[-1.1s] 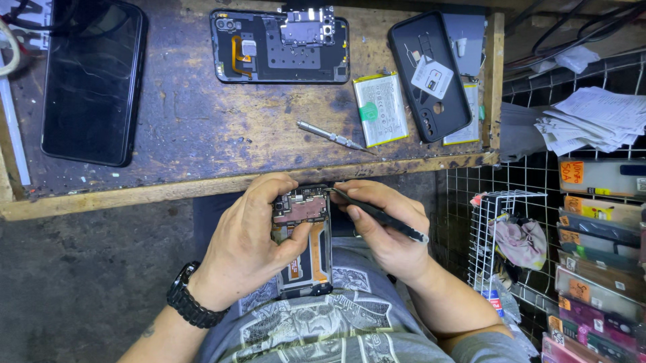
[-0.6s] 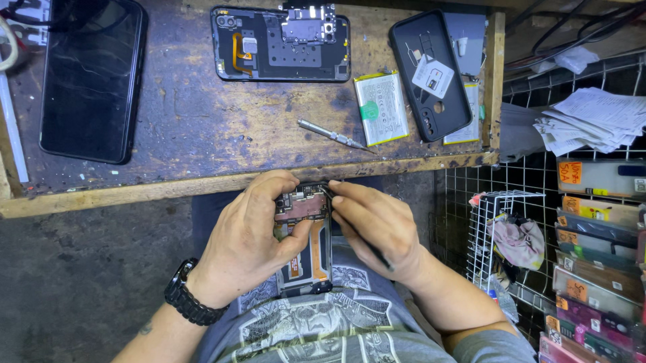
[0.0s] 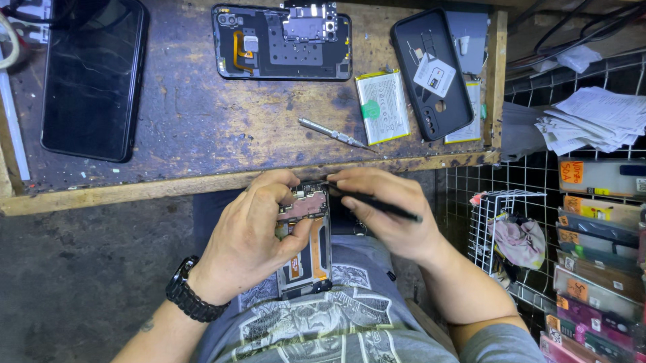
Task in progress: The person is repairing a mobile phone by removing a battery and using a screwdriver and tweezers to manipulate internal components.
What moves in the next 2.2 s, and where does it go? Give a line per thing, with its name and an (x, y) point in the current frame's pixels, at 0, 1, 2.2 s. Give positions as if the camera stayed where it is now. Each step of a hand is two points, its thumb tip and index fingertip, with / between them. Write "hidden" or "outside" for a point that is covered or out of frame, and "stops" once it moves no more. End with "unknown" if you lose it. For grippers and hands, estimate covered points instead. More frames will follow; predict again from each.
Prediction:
opened phone with exposed circuit board: (304, 239) (303, 240) (289, 241)
black tweezers: (376, 204) (391, 204) (328, 232)
right hand: (346, 203)/(341, 185) (365, 202)/(349, 207) (320, 217)/(282, 212)

